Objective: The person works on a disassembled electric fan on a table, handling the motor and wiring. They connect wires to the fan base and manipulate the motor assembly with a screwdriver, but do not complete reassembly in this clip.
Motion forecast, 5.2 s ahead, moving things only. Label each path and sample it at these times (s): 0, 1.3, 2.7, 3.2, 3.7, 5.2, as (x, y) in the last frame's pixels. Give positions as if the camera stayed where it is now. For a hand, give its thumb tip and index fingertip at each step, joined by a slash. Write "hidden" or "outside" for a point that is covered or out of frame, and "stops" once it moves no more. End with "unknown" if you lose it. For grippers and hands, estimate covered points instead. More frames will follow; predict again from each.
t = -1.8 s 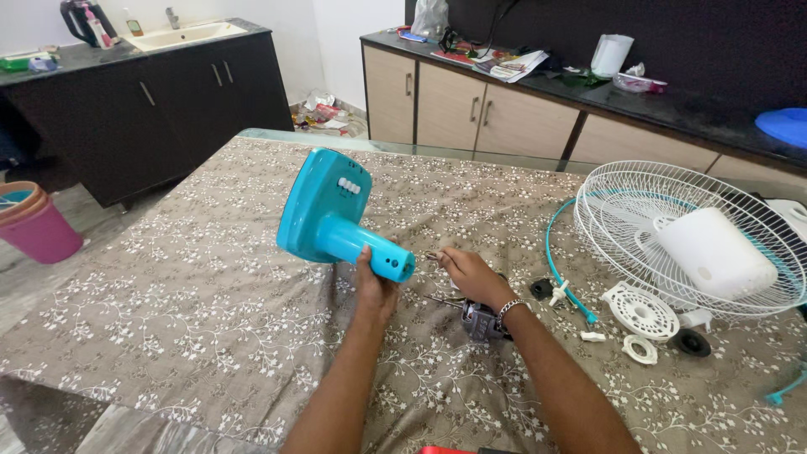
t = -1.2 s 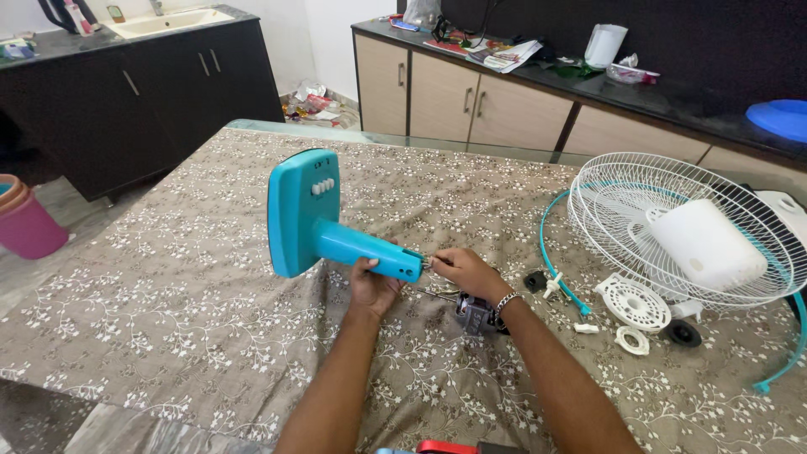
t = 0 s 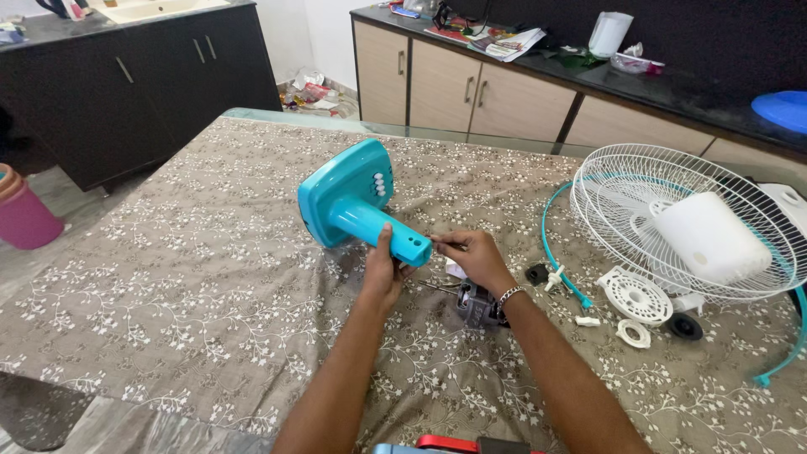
left hand: (384, 228)/(396, 230) (398, 212)/(365, 211) (415, 224)/(366, 221) (411, 225)/(365, 221) (413, 226)/(368, 223) (428, 242)/(372, 219)
right hand: (438, 249)/(434, 239) (443, 252)/(456, 254) (444, 244)/(452, 238) (444, 249)/(452, 246) (445, 253)/(447, 249) (447, 243)/(459, 240)

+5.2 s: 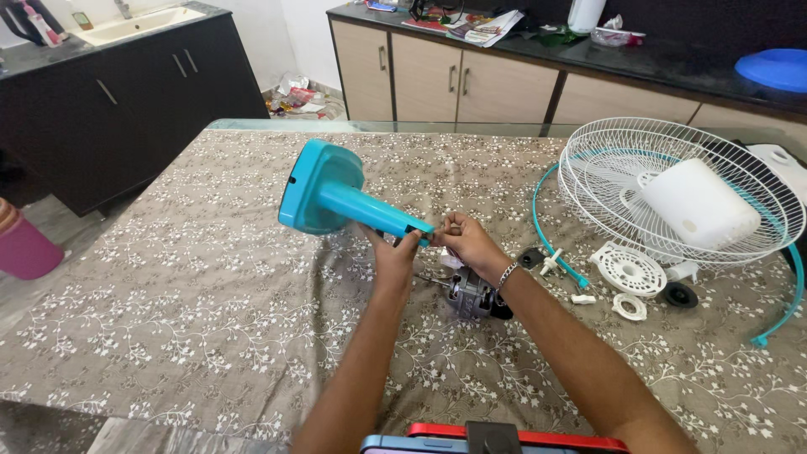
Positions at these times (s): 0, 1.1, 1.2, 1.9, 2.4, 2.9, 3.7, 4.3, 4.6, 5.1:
teal fan base with neck: (335, 197) (320, 235) (320, 235) (322, 228) (328, 227) (324, 227) (321, 225) stops
left hand: (415, 235)/(358, 217) (413, 253)/(358, 249) (413, 254)/(359, 248) (370, 242)/(377, 236) (382, 246)/(379, 243) (381, 244)/(369, 241) (375, 244)/(369, 239) (378, 246)/(371, 241) (380, 248)/(372, 241) (382, 252)/(384, 238)
right hand: (436, 235)/(447, 231) (426, 248)/(428, 237) (427, 249)/(431, 239) (426, 252)/(431, 243) (426, 253)/(435, 237) (428, 256)/(429, 244) (423, 264)/(422, 255) (420, 263)/(426, 248) stops

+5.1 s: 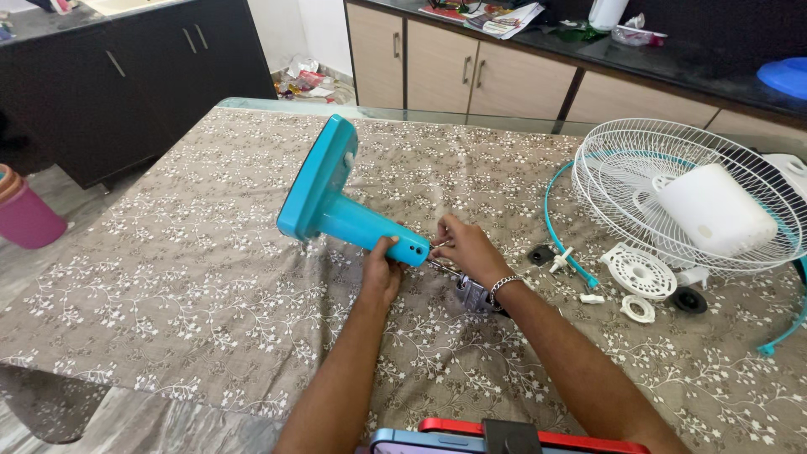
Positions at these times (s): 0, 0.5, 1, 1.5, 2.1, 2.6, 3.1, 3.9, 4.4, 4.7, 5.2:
teal fan base with neck: (330, 206) (327, 204) (331, 206) (330, 207) (322, 221) (328, 216) (330, 217) (326, 218) (316, 223) (319, 220) (352, 219)
fan motor with wires and white bracket: (479, 294) (479, 294) (479, 294) (479, 294) (483, 275) (478, 280) (483, 258) stops
left hand: (394, 239)/(396, 225) (390, 235)/(392, 220) (396, 245)/(403, 222) (399, 239)/(401, 221) (388, 231)/(384, 226) (394, 231)/(392, 227) (397, 234)/(398, 223) (393, 234)/(393, 227) (384, 229)/(373, 222) (383, 224)/(376, 222) (416, 242)/(414, 252)
right hand: (436, 249)/(443, 238) (433, 261)/(437, 234) (434, 251)/(444, 232) (447, 236)/(456, 204) (447, 293)/(482, 252) (479, 314)/(456, 275) (520, 271)/(478, 271) (436, 246)/(435, 240) (493, 193)/(479, 209) (466, 211)/(466, 215) (467, 218)/(466, 222)

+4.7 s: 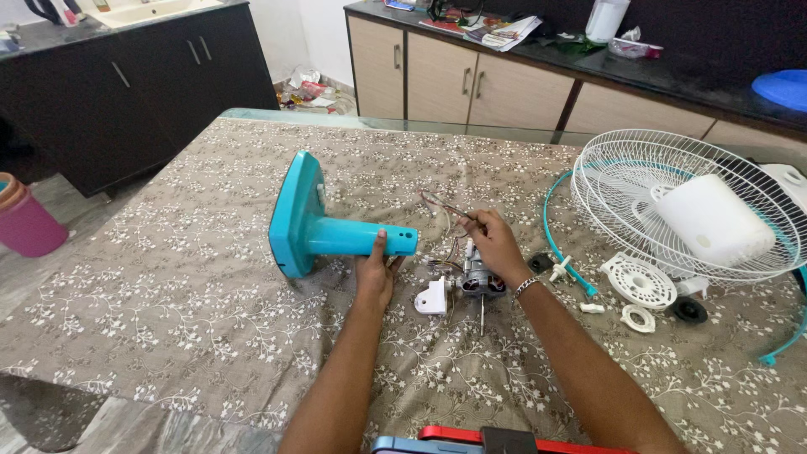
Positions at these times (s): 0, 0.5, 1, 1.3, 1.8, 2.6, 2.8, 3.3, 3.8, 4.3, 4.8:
teal fan base with neck: (318, 231) (352, 230) stops
fan motor with wires and white bracket: (482, 270) (482, 270) (482, 270) (480, 269) (484, 272) (482, 270) (488, 263) (495, 247) (509, 234) (493, 281) (487, 265)
left hand: (381, 234)/(375, 232) (415, 252)/(413, 261) (448, 281)/(439, 257) (454, 288)/(448, 278) (461, 306)/(457, 270) (455, 280)/(449, 251) (470, 282)/(444, 241) (464, 277)/(456, 264) (467, 275)/(470, 289) (458, 279)/(455, 283) (455, 242)/(441, 250)
right hand: (464, 222)/(464, 225) (465, 228)/(464, 232) (472, 288)/(465, 281) (477, 320)/(473, 311) (482, 365)/(470, 361) (470, 290)/(480, 256) (478, 269)/(490, 245) (482, 247)/(501, 228) (520, 230)/(521, 210) (504, 289)/(492, 260) (478, 283)/(486, 253)

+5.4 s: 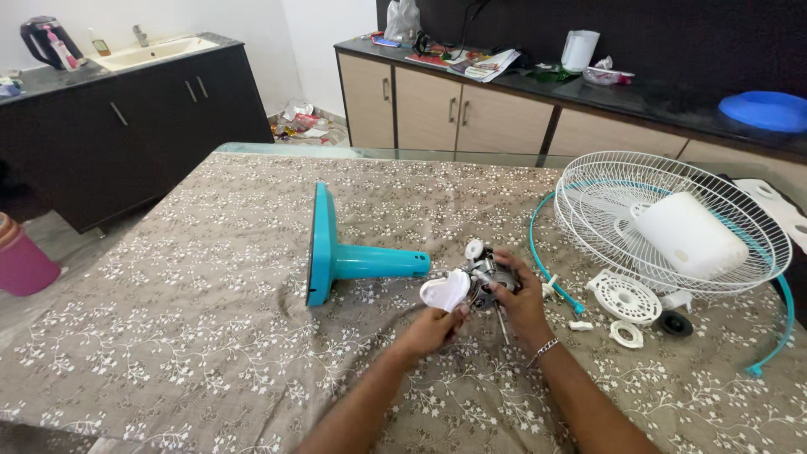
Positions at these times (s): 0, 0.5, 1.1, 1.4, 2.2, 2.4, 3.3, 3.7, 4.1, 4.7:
fan motor with wires and white bracket: (487, 279) (486, 294) (481, 304) (468, 293) (484, 282) (483, 282) (472, 295) (477, 299) (478, 304) (473, 308)
left hand: (464, 311)/(466, 327) (450, 318)/(458, 320) (432, 290)/(436, 288) (446, 268)/(444, 261) (459, 307)/(460, 303) (458, 308)/(460, 299) (431, 286)/(435, 268) (429, 285)/(441, 264) (429, 296)/(445, 270) (451, 291)/(449, 268)
right hand: (491, 286)/(496, 262) (494, 310)/(492, 279) (493, 325)/(483, 293) (464, 312)/(464, 282) (487, 288)/(493, 265) (492, 288)/(493, 264) (472, 312)/(471, 283) (478, 323)/(476, 291) (487, 322)/(479, 292) (484, 318)/(473, 296)

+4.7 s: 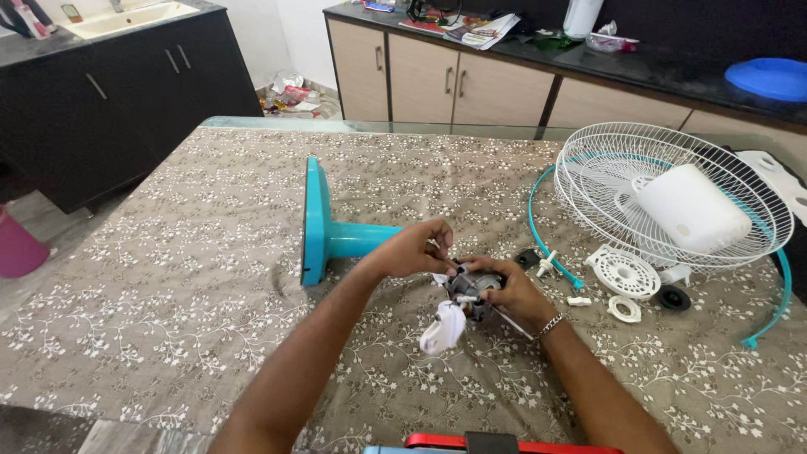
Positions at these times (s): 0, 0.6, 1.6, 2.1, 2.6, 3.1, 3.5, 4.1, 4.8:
fan motor with wires and white bracket: (472, 289) (474, 279) (485, 263) (475, 267) (471, 270) (462, 272) (461, 273) (468, 270) (459, 281)
left hand: (448, 271)/(447, 248) (460, 274)/(467, 248) (404, 257)/(428, 281) (421, 283)/(437, 274) (417, 319)/(432, 307) (422, 250)/(428, 254) (419, 286)/(433, 269) (417, 314)/(424, 305) (439, 255)/(438, 246)
right hand: (482, 298)/(471, 276) (471, 280)/(468, 257) (489, 266)/(494, 245) (476, 275)/(482, 252) (477, 280)/(479, 258) (465, 293)/(469, 266) (462, 291)/(466, 265) (466, 284)/(472, 259) (451, 290)/(461, 263)

